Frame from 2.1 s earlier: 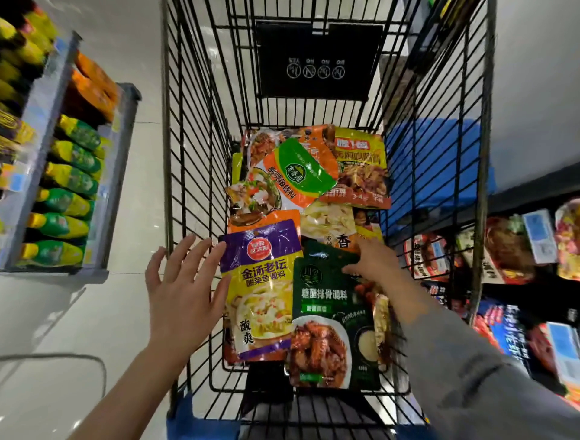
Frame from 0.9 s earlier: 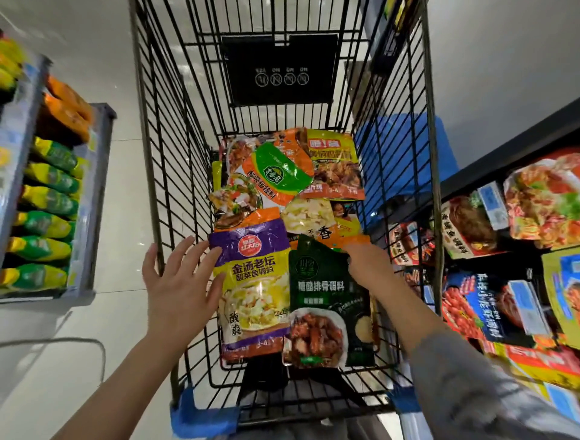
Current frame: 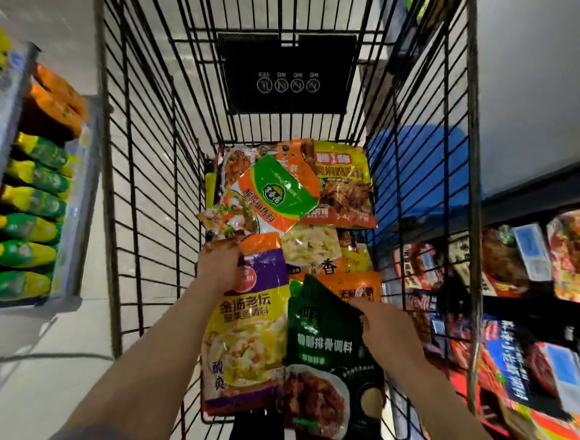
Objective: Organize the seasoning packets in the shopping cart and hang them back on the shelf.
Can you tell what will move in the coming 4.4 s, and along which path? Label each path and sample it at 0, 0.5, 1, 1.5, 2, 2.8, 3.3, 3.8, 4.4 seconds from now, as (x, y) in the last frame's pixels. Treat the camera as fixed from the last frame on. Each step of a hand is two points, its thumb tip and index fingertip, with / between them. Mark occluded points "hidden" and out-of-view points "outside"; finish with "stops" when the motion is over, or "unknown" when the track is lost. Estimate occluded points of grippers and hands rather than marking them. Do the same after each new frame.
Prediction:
dark green sweet-and-sour rib seasoning packet: (333, 361) (331, 353) (332, 356) (351, 402) (360, 411) (360, 423) hidden hidden hidden
purple and yellow fish seasoning packet: (246, 328) (246, 292) (245, 301) (258, 330) (258, 325) (245, 328) (296, 407) hidden hidden
left hand: (244, 264)/(243, 248) (247, 239)/(242, 222) (246, 240)/(241, 231) (262, 275)/(268, 260) (232, 310)/(244, 296) (213, 316)/(222, 301) (267, 362)/(302, 357) unknown
right hand: (366, 315)/(343, 301) (358, 300)/(336, 287) (353, 309)/(340, 300) (413, 417)/(384, 380) (423, 408)/(414, 393) (414, 410)/(407, 385) unknown

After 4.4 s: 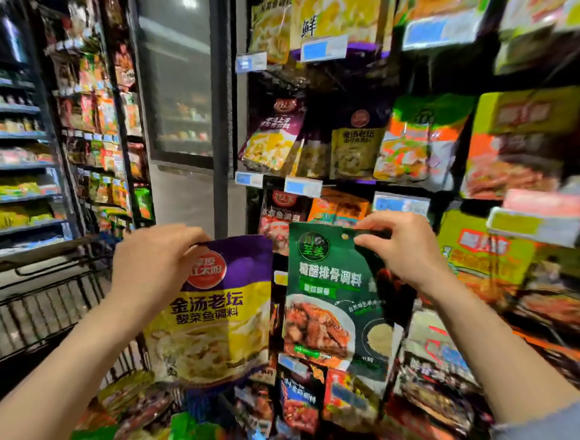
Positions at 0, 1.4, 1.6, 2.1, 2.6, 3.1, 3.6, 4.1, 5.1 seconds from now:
dark green sweet-and-sour rib seasoning packet: (340, 299) (402, 265) (398, 264) (384, 257) (387, 259) (385, 243) (393, 244) stops
purple and yellow fish seasoning packet: (213, 311) (329, 301) (328, 301) (329, 298) (338, 302) (346, 304) (335, 291) (339, 304) (376, 313)
left hand: (204, 248)/(203, 244) (320, 256)/(317, 250) (321, 255)/(316, 248) (320, 247)/(316, 240) (324, 258)/(322, 251) (332, 261)/(326, 257) (323, 253)/(321, 250) (334, 257)/(328, 254) (370, 263)/(377, 257)
right hand: (355, 238)/(354, 229) (408, 227)/(428, 206) (404, 224)/(423, 203) (394, 217)/(413, 197) (411, 220)/(423, 202) (365, 272)/(365, 244) (392, 268)/(381, 240) (377, 253)/(369, 244) (442, 270)/(433, 266)

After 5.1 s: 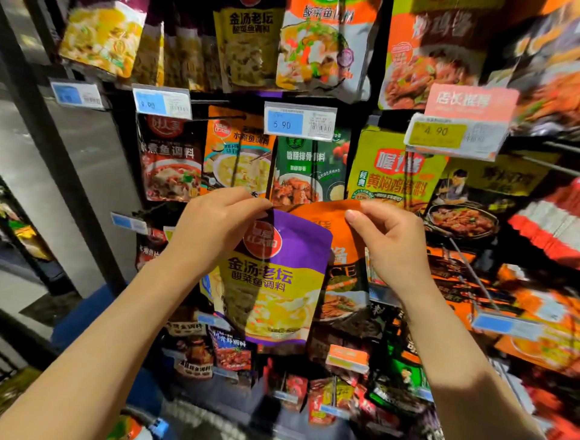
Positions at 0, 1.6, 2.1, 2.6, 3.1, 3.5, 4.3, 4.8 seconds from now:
purple and yellow fish seasoning packet: (272, 277) (391, 220) (519, 135) outside outside outside outside (549, 212)
orange and black chicken sauce packet: (335, 263) outside outside outside outside outside outside outside
left hand: (261, 211)/(269, 200) (403, 131)/(406, 134) outside outside outside outside outside (469, 121)/(441, 92)
right hand: (350, 209)/(340, 205) outside outside outside outside outside outside (560, 77)/outside

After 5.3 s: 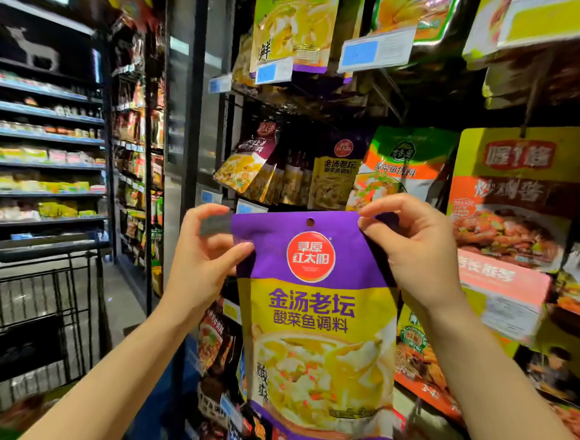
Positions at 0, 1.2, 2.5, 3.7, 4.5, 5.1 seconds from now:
purple and yellow fish seasoning packet: (315, 327) (276, 160) (326, 169) hidden hidden hidden
left hand: (258, 247)/(231, 214) (254, 102)/(252, 91) (267, 198)/(278, 190) (7, 339)/(20, 344) outside outside
right hand: (358, 220)/(358, 216) (306, 94)/(302, 87) (325, 191)/(341, 190) (66, 300)/(60, 294) outside outside

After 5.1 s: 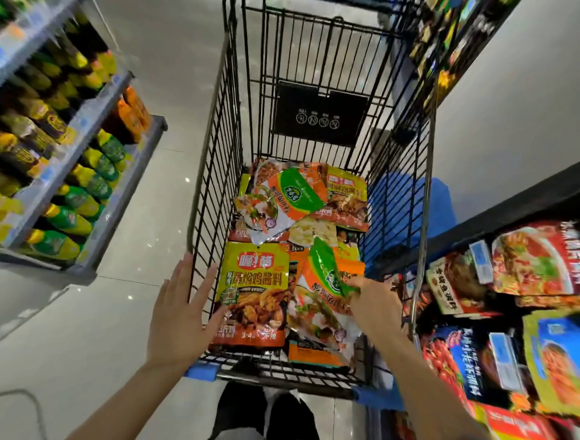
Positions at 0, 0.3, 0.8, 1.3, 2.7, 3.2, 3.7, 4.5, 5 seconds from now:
green, orange and white fish seasoning packet: (279, 202) (279, 202) hidden hidden (320, 256) (332, 264) stops
green, orange and white fish seasoning packet: (324, 299) (285, 274) (276, 202) (276, 205) (320, 312) (327, 315) stops
yellow braised chicken sauce packet: (345, 200) (345, 200) (345, 200) (345, 200) (345, 200) (343, 195) (341, 193) (250, 299) (253, 303)
left hand: (226, 303)/(214, 267) (219, 303)/(213, 266) (229, 246)/(225, 215) (229, 247)/(225, 217) (228, 244)/(224, 219) (229, 248)/(226, 220) (226, 246)/(224, 217) (219, 236)/(218, 211) (228, 253)/(223, 222)
right hand: (358, 286)/(346, 276) (291, 247)/(282, 245) (318, 193)/(318, 195) (307, 195)/(307, 196) (361, 265)/(357, 265) (329, 229)/(340, 203) (336, 198)/(334, 202) (243, 320)/(252, 328) unknown

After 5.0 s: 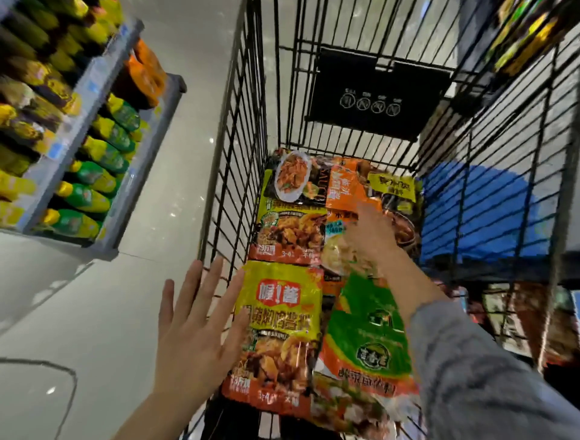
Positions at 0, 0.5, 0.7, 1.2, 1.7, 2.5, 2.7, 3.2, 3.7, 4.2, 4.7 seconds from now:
green, orange and white fish seasoning packet: (376, 308) (376, 308) (376, 308) (376, 308) (376, 308) (355, 374) (368, 370) (381, 362) (352, 300) (352, 291) (355, 313)
green, orange and white fish seasoning packet: (364, 372) (364, 372) (364, 372) (364, 372) (365, 375) (361, 425) (366, 417) (374, 389) (364, 373) (366, 364) (368, 377)
orange and black chicken sauce packet: (320, 180) (319, 180) (323, 176) (356, 249) (348, 238) stops
left hand: (244, 311)/(239, 267) (242, 304)/(237, 265) (241, 307)/(238, 266) (235, 307)/(236, 268) (237, 308)/(235, 268) (278, 352)/(283, 303) (361, 404)/(370, 331) (356, 336)/(363, 320) (280, 256)/(282, 246) (277, 277)/(279, 242) (273, 294)/(279, 286)

